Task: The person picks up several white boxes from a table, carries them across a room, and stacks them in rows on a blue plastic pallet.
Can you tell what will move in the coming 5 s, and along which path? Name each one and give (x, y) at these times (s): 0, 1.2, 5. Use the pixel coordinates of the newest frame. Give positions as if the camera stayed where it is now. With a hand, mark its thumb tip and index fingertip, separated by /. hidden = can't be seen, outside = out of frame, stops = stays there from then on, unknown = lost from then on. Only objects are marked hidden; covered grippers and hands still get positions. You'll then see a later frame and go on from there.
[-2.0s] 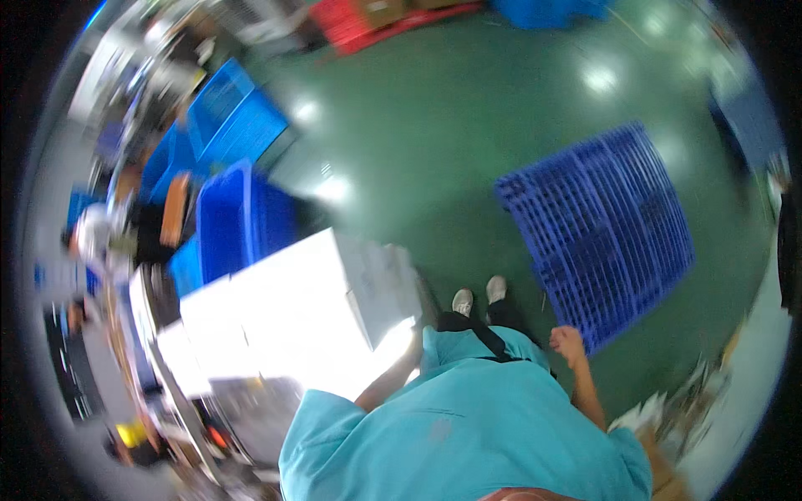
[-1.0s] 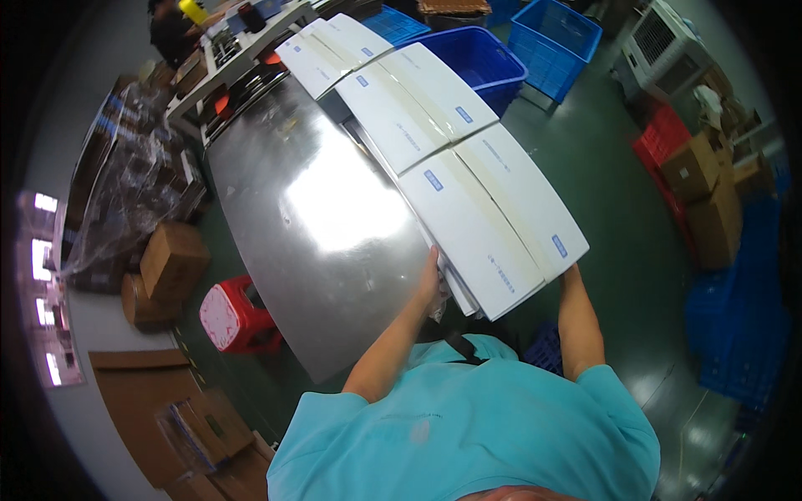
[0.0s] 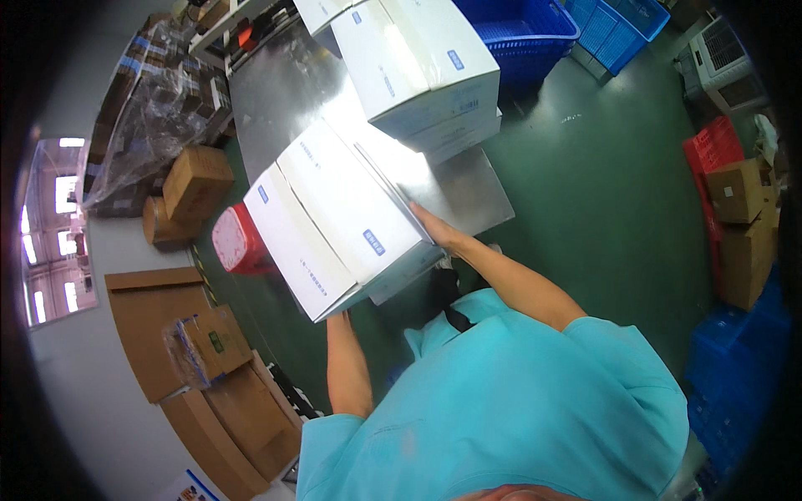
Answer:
stack of white and blue boxes: (343, 220) (347, 267) hidden
left hand: (311, 262)/(323, 255) (414, 196)/(417, 190) unknown
right hand: (411, 205)/(403, 213) (491, 84)/(488, 98) unknown

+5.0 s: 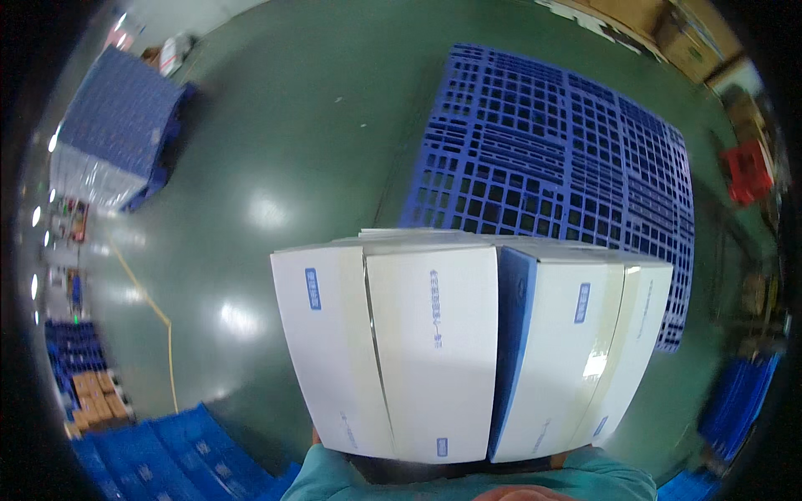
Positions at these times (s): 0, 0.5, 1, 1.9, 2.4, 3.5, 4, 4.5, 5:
stack of white and blue boxes: hidden hidden (398, 236) (410, 247) (407, 250) (369, 241) (385, 234) (333, 274) (339, 271)
stack of white and blue boxes: hidden hidden (516, 273) (526, 273) (506, 280) (492, 275) (503, 268) (438, 299) (428, 312)

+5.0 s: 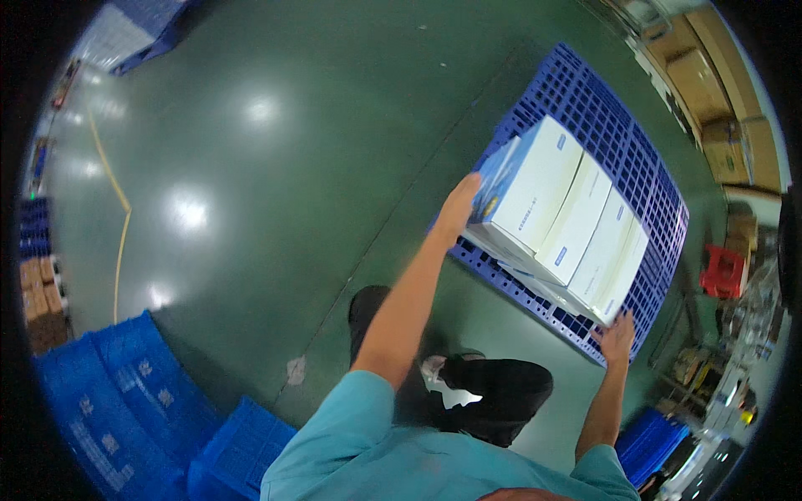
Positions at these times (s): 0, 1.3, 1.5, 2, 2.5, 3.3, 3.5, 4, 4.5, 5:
white and blue taped box: hidden hidden hidden (726, 396) (726, 396) (726, 396) (726, 396) (725, 383) (726, 381) (720, 368)
white and blue taped box: hidden hidden hidden hidden hidden (731, 418) (731, 418) (731, 418) (731, 418) (729, 393)
left hand: (476, 185)/(482, 179) (536, 427)/(523, 427) (585, 400)/(576, 401) (667, 414)/(664, 413) (677, 393)/(673, 390) (706, 418)/(700, 418) (707, 414)/(699, 416) (719, 379)/(728, 365) (720, 377)/(728, 362) (724, 362)/(731, 351)
right hand: (623, 316)/(613, 310) (552, 496)/(542, 493) (552, 492)/(544, 490) (578, 480)/(571, 479) (651, 460)/(648, 458) (686, 426)/(683, 423) (678, 432)/(675, 429) (668, 442)/(663, 442) (701, 412)/(700, 407) (723, 381)/(728, 375)

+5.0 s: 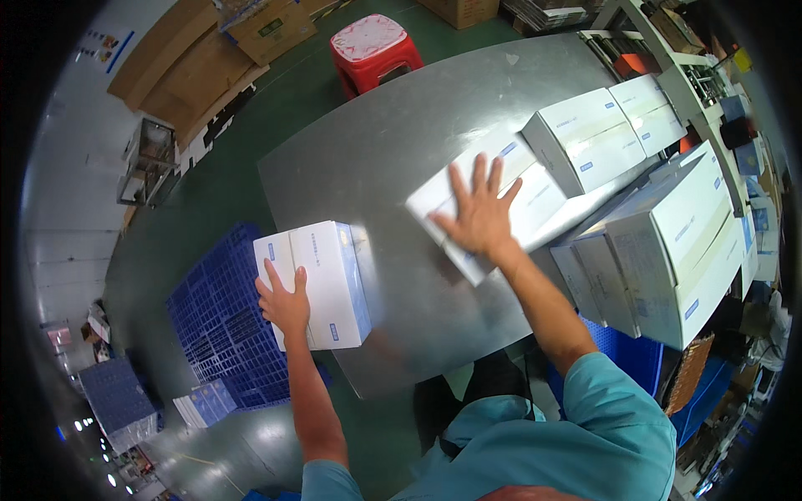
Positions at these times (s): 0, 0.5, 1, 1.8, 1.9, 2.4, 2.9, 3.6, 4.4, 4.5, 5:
white and blue taped box: (312, 286) (331, 360) (335, 355) (335, 352) (336, 352) (331, 351) (330, 371) (269, 461) (227, 433) (233, 423) (240, 401)
white and blue taped box: (486, 207) (420, 318) (420, 318) (420, 318) (420, 318) (420, 318) (421, 328) (310, 442) (239, 413) (247, 404) (260, 392)
white and blue taped box: (584, 140) (584, 140) (580, 141) (478, 215) (479, 212) (490, 251) (499, 298) (327, 453) (237, 407) (247, 400) (268, 395)
left hand: (301, 273)/(267, 263) (320, 351)/(288, 351) (325, 349)/(291, 351) (328, 337)/(292, 341) (329, 337)/(293, 341) (323, 341)/(289, 341) (321, 375)/(306, 364) (271, 472)/(266, 452) (233, 442)/(234, 433) (238, 430)/(239, 421) (244, 407)/(247, 407)
right hand: (437, 214)/(459, 166) (466, 193)/(478, 163) (523, 138)/(557, 114) (505, 312)/(513, 277) (513, 271)/(520, 240) (496, 248)/(542, 230) (544, 261)/(546, 249) (399, 390)/(414, 368) (260, 382)/(269, 370) (270, 378)/(278, 367) (294, 385)/(301, 373)

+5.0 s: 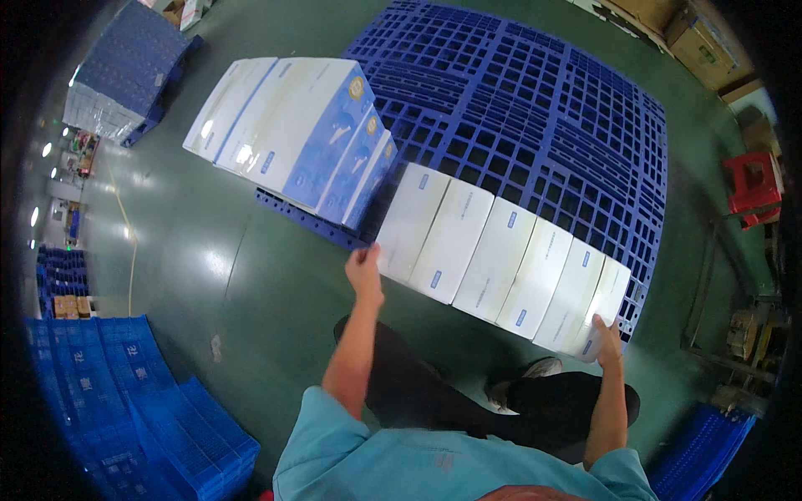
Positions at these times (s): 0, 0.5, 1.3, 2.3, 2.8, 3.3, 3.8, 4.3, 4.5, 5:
white and blue taped box: (434, 233) (409, 201) stops
white and blue taped box: (513, 268) (491, 234) stops
white and blue taped box: (581, 301) (567, 270) stops
left hand: (377, 244)/(374, 248) (374, 216)/(349, 226) (431, 247)/(428, 244) (454, 260)/(450, 259) (491, 279)/(501, 278) (398, 420)/(398, 406) outside/(369, 495) (510, 479)/(499, 482) (649, 436)/(641, 433) unknown
right hand: (597, 318)/(601, 308) (584, 284)/(585, 278) (580, 281)/(584, 275) (581, 279)/(583, 274) (577, 280)/(586, 274) (578, 288)/(590, 286) outside outside (687, 482)/(677, 482) outside

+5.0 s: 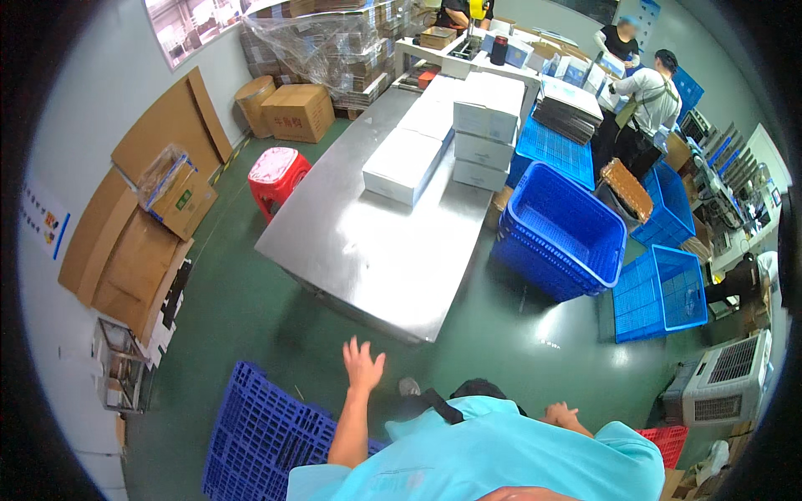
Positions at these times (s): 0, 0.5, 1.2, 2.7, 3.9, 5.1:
white and blue taped box: (403, 165) (403, 165) (376, 266) (372, 454) (363, 470) (352, 490)
white and blue taped box: (430, 120) (430, 120) (413, 154) (421, 271) stops
left hand: (381, 356)/(369, 344) (390, 182)/(369, 173) (390, 281)/(358, 300) (398, 471)/(394, 463) (373, 485)/(372, 488) outside
right hand: (536, 420)/(547, 412) (429, 173)/(429, 158) (422, 194)/(420, 165) (374, 426)/(367, 408) (376, 461)/(364, 451) (409, 420)/(413, 419)

